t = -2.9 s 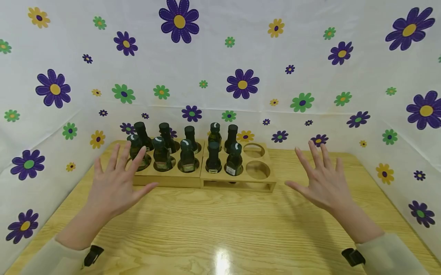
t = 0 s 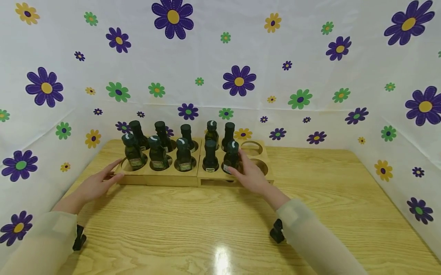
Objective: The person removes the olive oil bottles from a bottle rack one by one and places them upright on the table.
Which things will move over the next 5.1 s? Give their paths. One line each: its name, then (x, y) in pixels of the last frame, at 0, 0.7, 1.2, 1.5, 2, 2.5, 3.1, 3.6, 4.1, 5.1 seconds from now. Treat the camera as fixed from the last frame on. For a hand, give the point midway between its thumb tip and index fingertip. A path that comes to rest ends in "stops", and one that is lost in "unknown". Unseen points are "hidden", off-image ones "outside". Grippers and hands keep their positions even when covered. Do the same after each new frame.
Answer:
dark green olive oil bottle with white-marked cap: (232, 158) (232, 158) (232, 158) (235, 154) (247, 145) (273, 142) (290, 144) (287, 150) stops
right hand: (233, 156) (234, 157) (234, 156) (238, 152) (248, 143) (274, 139) (290, 141) (289, 145) (286, 147) (291, 147)

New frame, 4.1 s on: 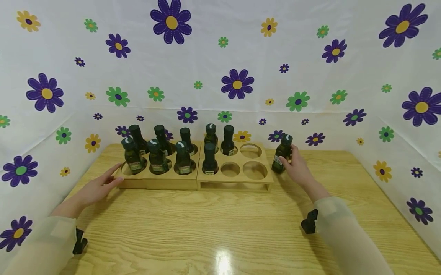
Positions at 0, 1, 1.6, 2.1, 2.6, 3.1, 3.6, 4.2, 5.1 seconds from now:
right hand: (284, 149) (290, 149) (291, 152) (267, 151) (249, 146) (237, 144) (229, 142) stops

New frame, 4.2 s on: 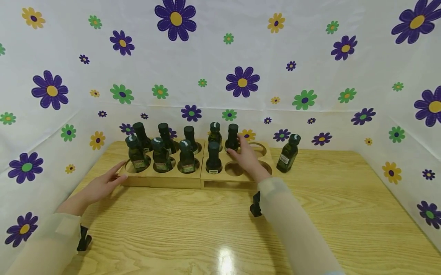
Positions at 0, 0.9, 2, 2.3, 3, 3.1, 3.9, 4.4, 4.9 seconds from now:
dark olive oil bottle with plain black cap: (232, 139) (233, 140) (243, 133) (254, 135) (282, 150) (286, 153) (307, 159) stops
right hand: (234, 141) (234, 143) (244, 134) (253, 137) (281, 152) (285, 155) (306, 159) (307, 155) (304, 156)

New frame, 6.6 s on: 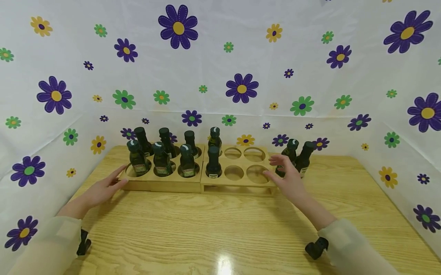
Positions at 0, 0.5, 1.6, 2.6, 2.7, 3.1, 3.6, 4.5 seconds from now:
dark olive oil bottle with plain black cap: (214, 162) (214, 162) (213, 162) (214, 162) (214, 162) (218, 160) (229, 157) (281, 166)
right hand: (267, 163) (234, 166) (215, 166) (214, 167) (215, 166) (218, 161) (228, 159) (279, 168)

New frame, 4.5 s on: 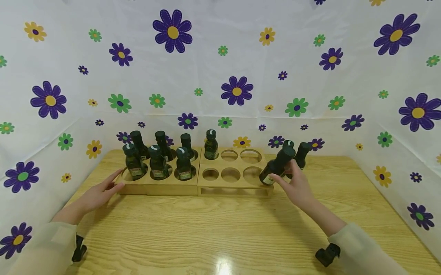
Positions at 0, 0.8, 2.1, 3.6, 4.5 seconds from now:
dark olive oil bottle with plain black cap: (276, 167) (316, 168) (314, 164) stops
right hand: (275, 169) (312, 168) (311, 162) (267, 158) (222, 147)

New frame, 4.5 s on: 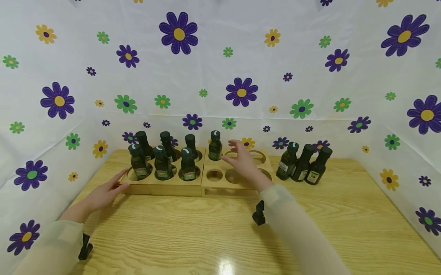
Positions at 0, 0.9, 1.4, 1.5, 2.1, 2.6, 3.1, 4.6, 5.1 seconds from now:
dark green olive oil bottle with white-marked cap: (215, 146) (215, 146) (217, 146) (217, 145) (223, 139) (237, 140) (268, 148) (297, 172) (293, 174)
right hand: (226, 148) (217, 145) (218, 145) (219, 144) (225, 135) (239, 137) (269, 147) (299, 170) (295, 169)

